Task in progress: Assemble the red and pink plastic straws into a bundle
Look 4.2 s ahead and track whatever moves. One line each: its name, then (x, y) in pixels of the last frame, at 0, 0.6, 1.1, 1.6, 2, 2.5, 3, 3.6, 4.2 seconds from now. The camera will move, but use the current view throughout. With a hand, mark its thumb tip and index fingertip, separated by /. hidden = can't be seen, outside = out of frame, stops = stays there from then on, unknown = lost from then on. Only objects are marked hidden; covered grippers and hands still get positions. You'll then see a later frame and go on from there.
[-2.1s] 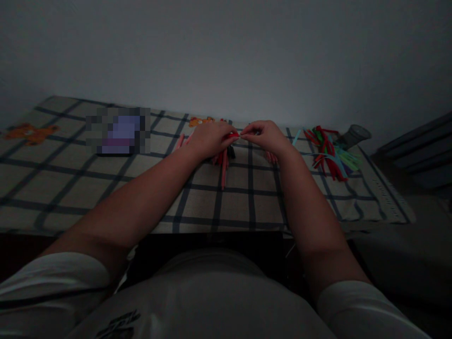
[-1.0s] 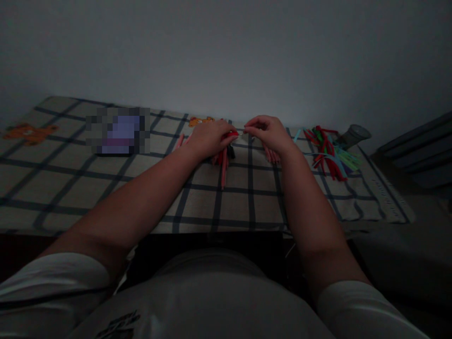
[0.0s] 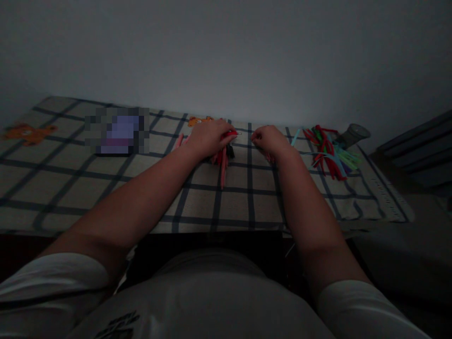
right hand: (255, 143)/(248, 142) (236, 128)/(239, 128) (236, 131)/(236, 129) (236, 131)/(236, 129) (235, 134)/(234, 131) (236, 134)/(234, 131) (236, 134)/(234, 132) (232, 132)/(235, 135) (229, 129)/(241, 141)

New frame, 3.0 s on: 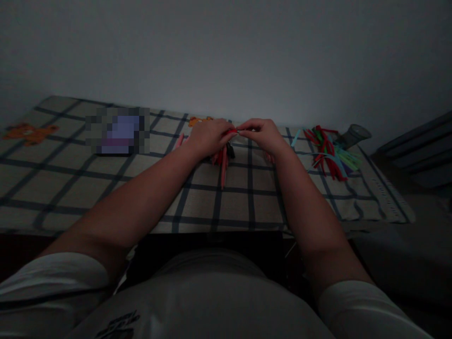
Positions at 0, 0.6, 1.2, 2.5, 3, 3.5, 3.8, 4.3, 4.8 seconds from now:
right hand: (236, 134)/(234, 132) (232, 132)/(236, 135) (229, 129)/(241, 141) (232, 123)/(241, 142) (232, 132)/(237, 131) (235, 129)/(245, 140) (235, 122)/(243, 136) (235, 137)/(236, 135) (234, 133)/(240, 140)

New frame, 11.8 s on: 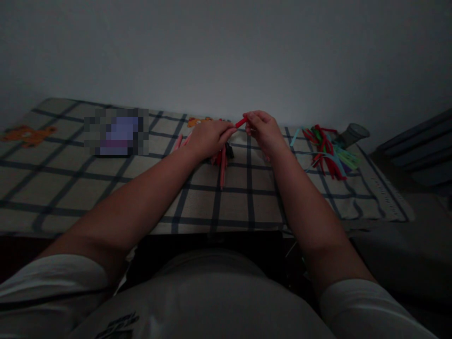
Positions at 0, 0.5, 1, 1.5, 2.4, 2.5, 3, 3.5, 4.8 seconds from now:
red plastic straw: (241, 122) (241, 121) (242, 120) (244, 122) (256, 155) (256, 156) (256, 156) (256, 153) (263, 157)
left hand: (233, 129)/(231, 132) (232, 127)/(231, 131) (233, 128)/(233, 131) (235, 128)/(231, 137) (233, 133)/(229, 139) (233, 133)/(228, 140) (232, 130)/(227, 137) (229, 132)/(228, 132) (230, 140)/(219, 144)
right hand: (240, 106)/(239, 120) (241, 107)/(237, 112) (243, 104)/(239, 112) (242, 103)/(239, 116) (248, 136)/(249, 141) (249, 139)/(249, 141) (248, 139)/(248, 137) (252, 143)/(249, 138) (246, 134)/(245, 136)

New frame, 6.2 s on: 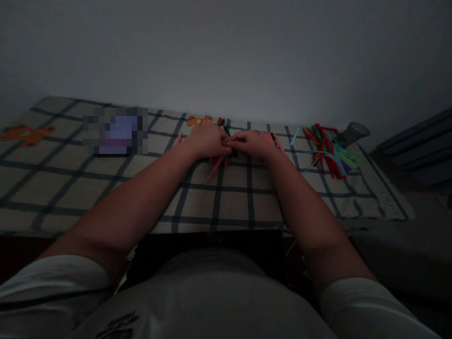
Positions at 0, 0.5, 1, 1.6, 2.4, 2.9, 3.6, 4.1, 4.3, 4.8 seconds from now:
pink plastic straw: (217, 165) (231, 137) (231, 128) stops
left hand: (226, 149)/(222, 148) (233, 140)/(223, 142) (229, 131)/(232, 128) (227, 133)/(227, 132) (233, 131)/(229, 131) (235, 132)/(230, 134) (233, 131)/(229, 131) stops
right hand: (224, 146)/(228, 150) (226, 120)/(241, 132) (231, 115)/(244, 131) (235, 119)/(241, 136) (234, 125)/(239, 138) (234, 125)/(240, 139) (231, 117)/(241, 140) (229, 119)/(241, 137) stops

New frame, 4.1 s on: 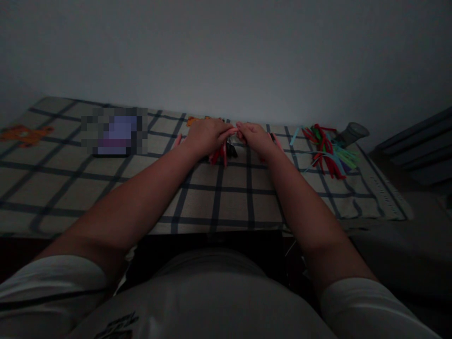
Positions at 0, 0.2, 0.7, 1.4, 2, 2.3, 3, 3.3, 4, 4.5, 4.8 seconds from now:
left hand: (234, 130)/(229, 132) (235, 130)/(228, 134) (235, 128)/(228, 134) (233, 131)/(229, 131) (233, 133)/(229, 136) (233, 133)/(229, 135) (228, 132)/(230, 130) (225, 132)/(227, 130) (229, 132)/(228, 133) stops
right hand: (228, 119)/(241, 137) (227, 118)/(240, 137) (227, 117)/(241, 137) (226, 112)/(241, 134) (228, 118)/(241, 134) (231, 124)/(241, 134) (234, 123)/(243, 128) (234, 114)/(246, 134) (236, 130)/(242, 130) (231, 126)/(246, 139) (231, 132)/(243, 135)

